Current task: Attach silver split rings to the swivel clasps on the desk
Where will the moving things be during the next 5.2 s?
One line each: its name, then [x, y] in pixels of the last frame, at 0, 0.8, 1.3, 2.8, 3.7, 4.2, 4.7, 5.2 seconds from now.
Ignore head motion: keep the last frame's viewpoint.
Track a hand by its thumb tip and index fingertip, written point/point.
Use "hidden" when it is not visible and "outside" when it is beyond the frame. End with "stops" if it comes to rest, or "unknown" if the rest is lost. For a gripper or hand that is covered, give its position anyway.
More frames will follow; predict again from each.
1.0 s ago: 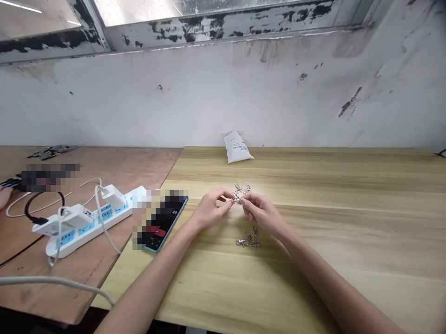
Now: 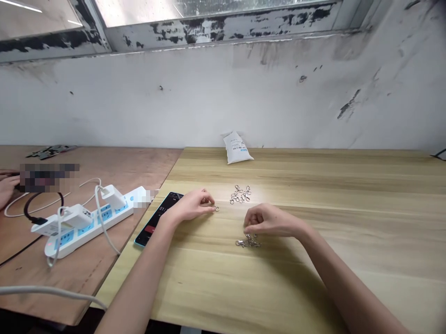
silver swivel clasp: [247, 232] [245, 205] [240, 207] [237, 208] [238, 198] stops
silver split ring: [216, 209] [227, 202] [235, 208] [234, 207] [235, 197] stops
left hand: [217, 209]/[215, 206] [224, 206]/[227, 203] [237, 212]/[239, 211] [240, 208]/[238, 207] [238, 199]/[237, 201] [237, 197]/[236, 198] [238, 197]/[234, 198] [240, 198]/[237, 201]
right hand: [246, 229]/[247, 229] [250, 209]/[249, 211] [241, 209]/[240, 213] [238, 208]/[235, 209] [241, 201]/[236, 201] [239, 202]/[235, 204] [242, 198]/[239, 202] [241, 197]/[239, 207]

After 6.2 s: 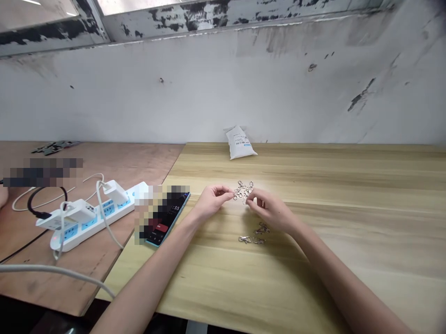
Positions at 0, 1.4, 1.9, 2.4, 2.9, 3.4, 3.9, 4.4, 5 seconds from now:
silver swivel clasp: [245, 239] [237, 210] [245, 202] [245, 200] [241, 204] [242, 203] [242, 203] [238, 204] [233, 208]
left hand: [235, 196]/[234, 198] [230, 209]/[230, 212] [232, 204]/[235, 205] [235, 206]/[238, 204] [229, 206]/[230, 204] [227, 202]/[226, 206] [229, 200]/[232, 197] [234, 205]/[236, 207] [234, 207]/[234, 208]
right hand: [248, 201]/[247, 206] [243, 213]/[241, 216] [247, 201]/[245, 203] [248, 198]/[247, 200] [244, 202]/[241, 205] [243, 203]/[242, 206] [243, 204]/[242, 206] [240, 204]/[240, 209] [236, 209]/[235, 212]

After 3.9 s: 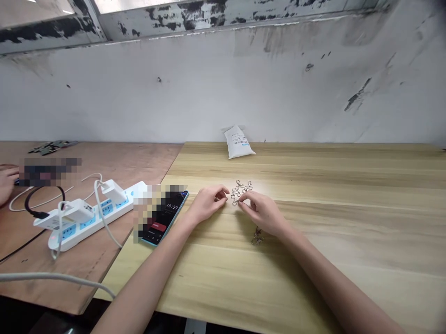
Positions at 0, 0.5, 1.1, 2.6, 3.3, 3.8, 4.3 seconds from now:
silver swivel clasp: [240, 202] [236, 203] [232, 207] [234, 206] [237, 197] [235, 202] [237, 197]
silver split ring: [228, 198] [232, 203] [229, 206] [232, 207] [231, 196] [232, 201] [236, 196]
left hand: [227, 199]/[230, 197] [232, 204]/[234, 206] [232, 206]/[232, 207] [231, 208]/[232, 211] [232, 197]/[235, 198] [235, 200]/[234, 202] [238, 199]/[238, 199]
right hand: [241, 203]/[240, 206] [238, 203]/[238, 208] [234, 208]/[233, 211] [236, 204]/[234, 209] [240, 198]/[238, 202] [237, 203]/[237, 206] [237, 201]/[236, 199]

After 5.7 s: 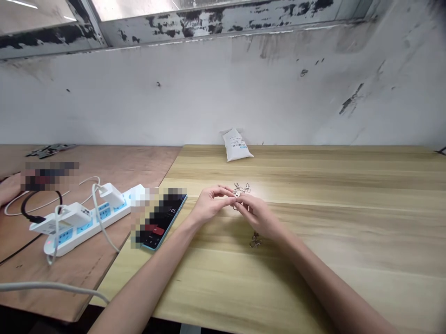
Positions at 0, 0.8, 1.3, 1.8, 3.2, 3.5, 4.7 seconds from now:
silver swivel clasp: hidden [255, 237] [255, 237] [252, 234] [236, 200] stops
silver split ring: hidden [206, 207] [229, 210] [233, 212] [233, 199] [233, 201] [232, 205]
left hand: [236, 199]/[235, 198] [207, 202]/[206, 203] [224, 210]/[225, 210] [232, 211]/[234, 212] [236, 202]/[238, 200] [236, 202]/[237, 201] [235, 208]/[235, 208]
right hand: [237, 203]/[236, 210] [247, 205]/[245, 207] [246, 208]/[247, 213] [262, 234]/[268, 237] [238, 201]/[236, 204] [235, 203]/[234, 205] [238, 203]/[238, 204]

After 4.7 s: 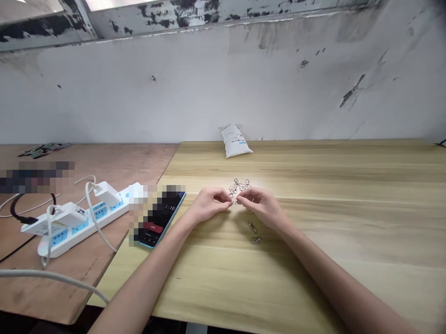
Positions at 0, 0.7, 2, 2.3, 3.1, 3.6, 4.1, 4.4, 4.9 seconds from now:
silver swivel clasp: [236, 199] [235, 197] [237, 201] [235, 211] [228, 216] stops
silver swivel clasp: [252, 226] [252, 226] [252, 226] [252, 226] [242, 221] [235, 198] [235, 196] [237, 193] [238, 191]
left hand: [235, 204]/[234, 205] [237, 201]/[232, 201] [234, 198]/[235, 201] [228, 203]/[229, 201] [229, 201]/[230, 203] [234, 198]/[234, 196] stops
right hand: [237, 199]/[238, 201] [235, 197]/[234, 201] [236, 199]/[236, 210] [238, 211]/[245, 223] [251, 226]/[248, 227] [237, 199]/[239, 201] [237, 195]/[237, 198] [240, 191]/[238, 195] [242, 188]/[239, 193]

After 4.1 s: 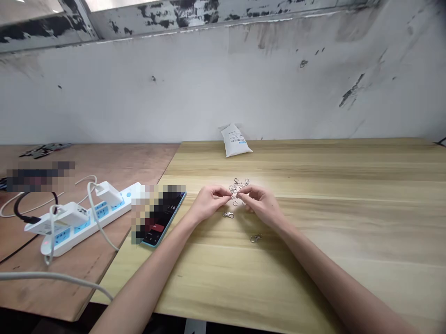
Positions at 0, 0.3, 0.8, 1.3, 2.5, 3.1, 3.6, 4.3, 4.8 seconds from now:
right hand: [237, 194]/[237, 197] [240, 191]/[238, 194] [242, 187]/[239, 192] [231, 198]/[230, 200] [233, 199]/[236, 212] [237, 200]/[238, 211] [242, 194]/[246, 204] [238, 198]/[239, 205] [244, 204]/[247, 210]

